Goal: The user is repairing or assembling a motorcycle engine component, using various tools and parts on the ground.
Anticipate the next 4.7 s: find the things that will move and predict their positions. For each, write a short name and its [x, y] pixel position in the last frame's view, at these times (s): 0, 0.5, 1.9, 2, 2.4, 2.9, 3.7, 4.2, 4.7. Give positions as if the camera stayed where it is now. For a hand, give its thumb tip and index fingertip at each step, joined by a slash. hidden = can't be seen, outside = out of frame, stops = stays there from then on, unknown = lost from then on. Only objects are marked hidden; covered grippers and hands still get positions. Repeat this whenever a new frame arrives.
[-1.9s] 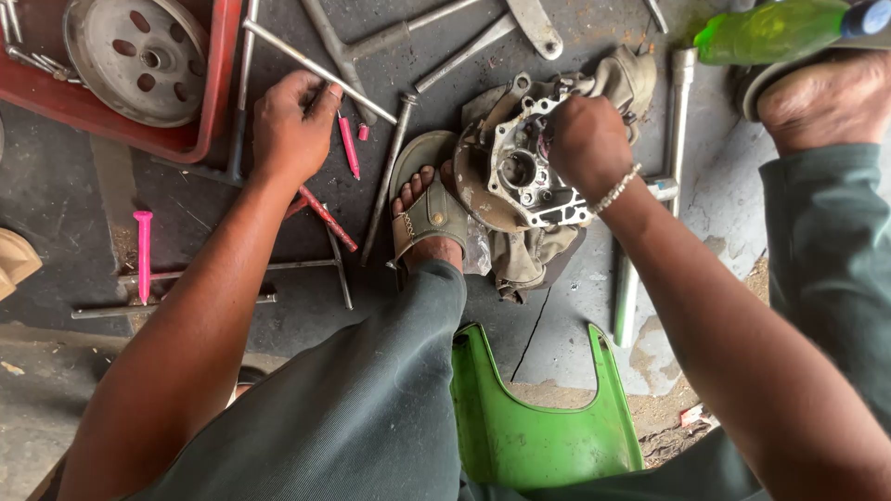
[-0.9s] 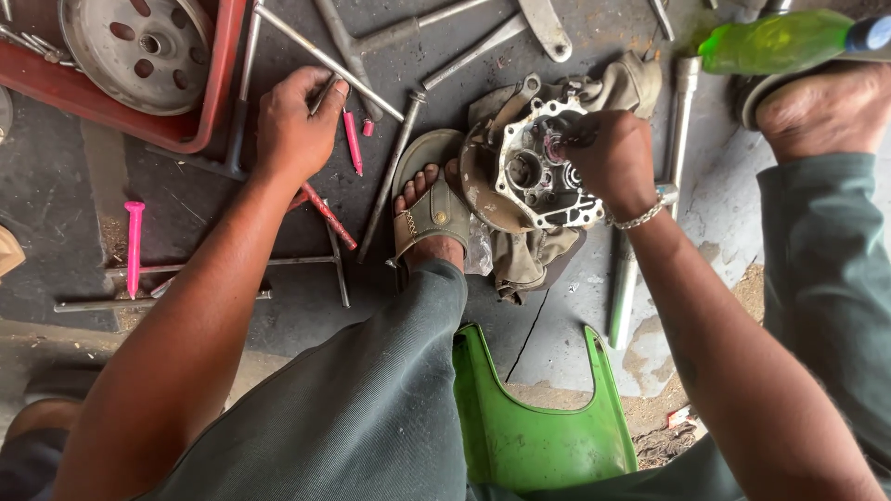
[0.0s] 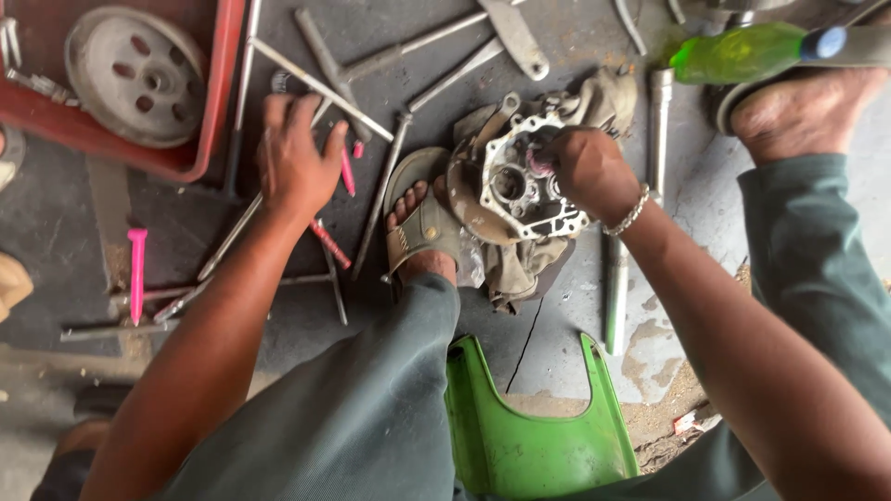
left hand: [342, 127]/[319, 98] [338, 135]/[321, 114] [511, 127]/[503, 146] [514, 128]/[505, 145] [500, 127]/[502, 145] [503, 136]/[517, 141] [521, 144]/[516, 140] [526, 154]/[530, 142] [519, 154]/[531, 146]
right hand: [554, 146]/[551, 156] [549, 147]/[549, 135] [542, 139]/[546, 134] [540, 128]/[551, 130] [530, 136]/[559, 120] [543, 149]/[544, 137] [528, 125]/[556, 121] [549, 145]/[547, 136] [549, 154]/[549, 144]

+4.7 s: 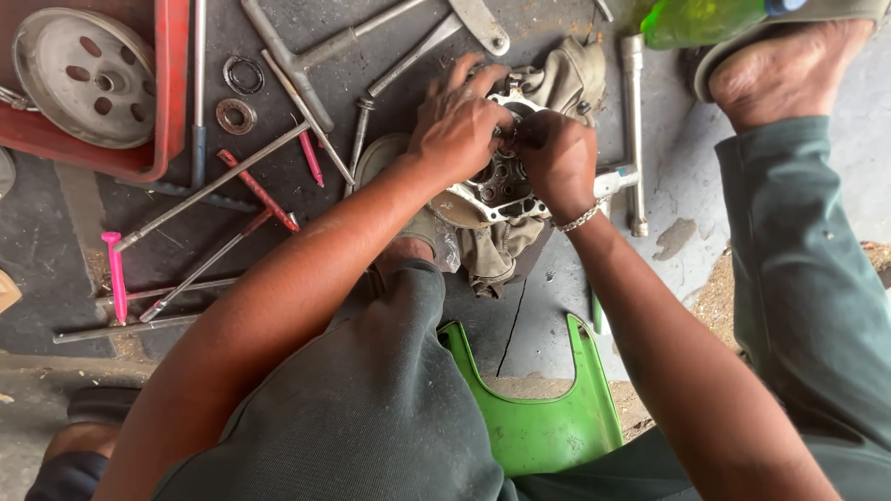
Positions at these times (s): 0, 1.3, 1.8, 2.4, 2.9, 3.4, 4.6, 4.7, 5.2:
steel hammer: [601, 230] [601, 230] [601, 230] [601, 230] [609, 236] [612, 210] [576, 154] [579, 152] [582, 164]
left hand: [491, 139]/[502, 131] [488, 126]/[483, 110] [505, 143]/[501, 124] [502, 136]/[513, 130] [503, 166]/[510, 152] [475, 136]/[473, 124] [470, 129]/[468, 119] [464, 132]/[464, 125] [475, 133]/[472, 121]
right hand: [519, 138]/[518, 127] [511, 146]/[506, 141] [542, 149]/[547, 141] [529, 181]/[526, 144] [591, 221]/[616, 216] [589, 156]/[585, 172] [544, 137]/[573, 153] [546, 129]/[571, 143] [545, 136]/[573, 163]

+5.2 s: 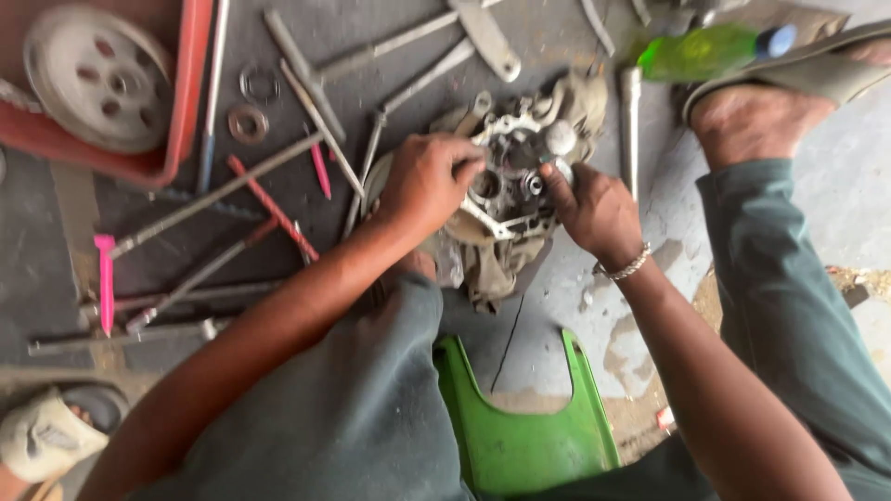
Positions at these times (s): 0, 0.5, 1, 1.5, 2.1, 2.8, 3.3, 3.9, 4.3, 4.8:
steel hammer: [585, 199] [607, 244] [633, 257] [638, 260] [637, 260] [623, 257] [610, 238] [609, 229] [606, 229] [582, 233]
small pink-greased bearing: [512, 164] [509, 165] hidden hidden [523, 179] stops
left hand: [481, 163]/[478, 153] [512, 169]/[510, 166] [502, 159]/[500, 169] [496, 161]/[503, 168] [499, 156]/[531, 121] [508, 154]/[521, 130] [483, 168]/[463, 117] [483, 166]/[467, 118] [482, 161]/[467, 111] [480, 170]/[465, 121]
right hand: [546, 168]/[570, 194] [573, 197]/[575, 221] [595, 206]/[588, 225] [580, 204]/[578, 223] [575, 202]/[576, 230] [566, 202]/[568, 232] [562, 194]/[568, 222] [562, 189]/[571, 206] [552, 198]/[572, 202] [541, 196]/[567, 211]

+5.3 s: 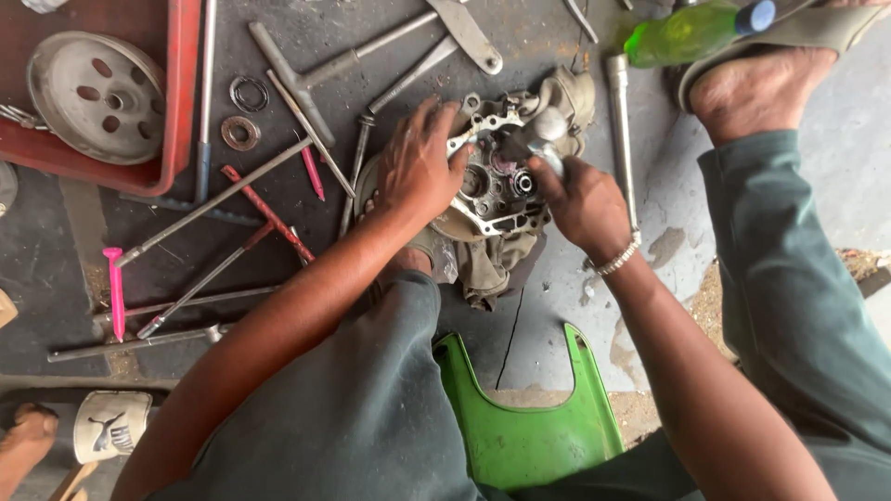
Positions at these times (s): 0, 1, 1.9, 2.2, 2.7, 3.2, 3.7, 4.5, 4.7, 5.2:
steel hammer: [571, 188] [580, 200] [599, 292] [595, 298] [598, 293] [598, 299] [596, 303] [592, 307] [588, 309] [578, 304]
long steel bolt: [352, 184] [352, 184] [352, 184] [352, 184] [352, 184] [352, 184] [352, 184] [352, 184] [352, 178] [361, 232]
left hand: [467, 150]/[449, 102] [470, 145]/[450, 97] [462, 164]/[425, 112] [452, 154]/[428, 113] [418, 130]/[380, 82] [329, 161]/[285, 135] [300, 149]/[270, 148] [352, 207]/[322, 190] [341, 191]/[317, 160] [336, 218]/[312, 227]
right hand: [535, 163]/[559, 189] [545, 162]/[556, 187] [562, 263]/[576, 271] [553, 263]/[569, 265] [555, 273]/[572, 264] [555, 272]/[571, 262] [555, 273]/[572, 262] [552, 277]/[567, 263] stops

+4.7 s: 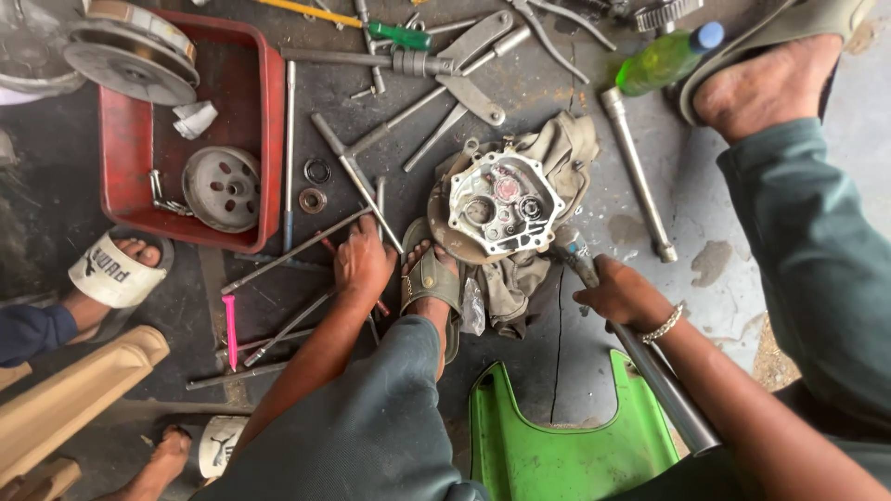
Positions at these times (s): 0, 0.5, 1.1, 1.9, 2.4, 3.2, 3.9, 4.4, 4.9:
steel hammer: [618, 320] [608, 317] [613, 320] [615, 317] [612, 315] [690, 132] [748, 114] [685, 199] [624, 308]
long steel bolt: [380, 223] [388, 260] [519, 103] [544, 124] [543, 120] [517, 142] [511, 139] [502, 130] [501, 117]
left hand: [390, 244]/[370, 223] [386, 263]/[371, 274] [505, 99]/[469, 149] [557, 112]/[529, 154] [561, 121]/[533, 156] [563, 146]/[524, 174] [551, 146]/[519, 170] [535, 142]/[512, 168] [530, 121]/[507, 158]
right hand: [575, 294]/[592, 280] [568, 295]/[588, 277] [573, 295]/[591, 280] [572, 293]/[590, 279] [567, 288]/[588, 285] [633, 148]/[672, 69] [631, 159]/[679, 131] [637, 185]/[658, 167] [587, 269]/[604, 278]

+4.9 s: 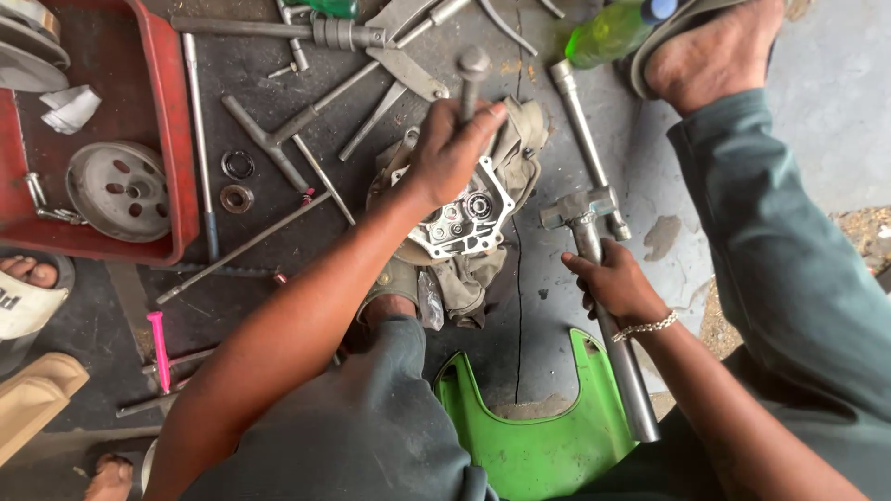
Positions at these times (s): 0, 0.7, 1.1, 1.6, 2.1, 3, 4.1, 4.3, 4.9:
steel hammer: [603, 292] [678, 208] [644, 159] [648, 186] [623, 181] [641, 226] [586, 238] stops
long steel bolt: [466, 114] [494, 138] [489, 154] [494, 158] [494, 172] [495, 174] [399, 163] [388, 178] [297, 263]
left hand: [496, 105]/[473, 148] [525, 139]/[488, 168] [522, 154]/[482, 181] [523, 168]/[490, 191] [526, 172]/[488, 195] [527, 171]/[502, 188] [422, 210]/[388, 154] [419, 211]/[377, 161] [327, 273]/[297, 256]
right hand: [563, 256]/[581, 262] [622, 222]/[655, 161] [602, 191]/[635, 109] [630, 203]/[657, 161] [619, 209]/[632, 158] [600, 227]/[626, 204] [528, 207]/[541, 194] [457, 214]/[473, 179] [455, 194]/[459, 186]

